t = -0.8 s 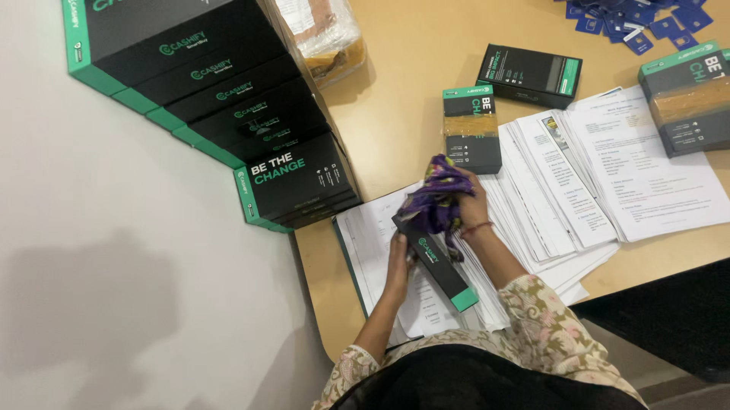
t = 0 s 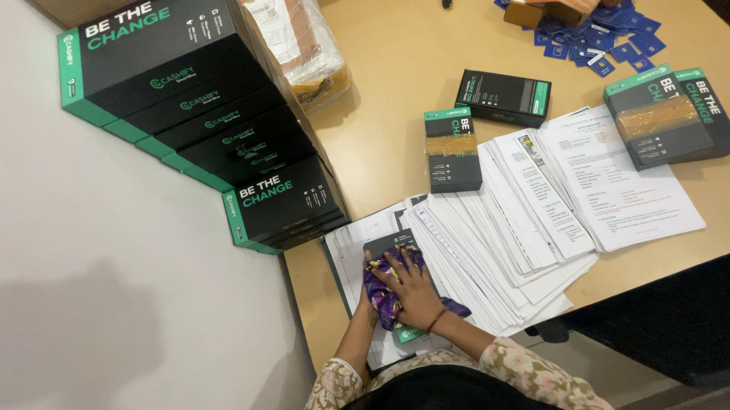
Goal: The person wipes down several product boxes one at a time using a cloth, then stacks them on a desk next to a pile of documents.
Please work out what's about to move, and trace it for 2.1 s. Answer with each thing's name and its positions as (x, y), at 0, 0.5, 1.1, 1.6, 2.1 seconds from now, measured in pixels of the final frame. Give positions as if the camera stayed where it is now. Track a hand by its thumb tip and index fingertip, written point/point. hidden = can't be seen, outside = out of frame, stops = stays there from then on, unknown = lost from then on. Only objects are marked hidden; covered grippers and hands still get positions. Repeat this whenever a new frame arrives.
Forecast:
black and green product box: (399, 285) (407, 290) (405, 245) stops
purple floral cloth: (394, 285) (400, 249) (465, 256) (448, 244) (447, 256)
left hand: (369, 254)/(394, 252) (377, 253)/(393, 252) (374, 237)/(388, 228) (378, 234)/(386, 230) (379, 234)/(386, 230)
right hand: (389, 308)/(377, 268) (400, 272)/(392, 235) (465, 269)/(478, 236) (442, 267)/(452, 234) (424, 291)/(425, 248)

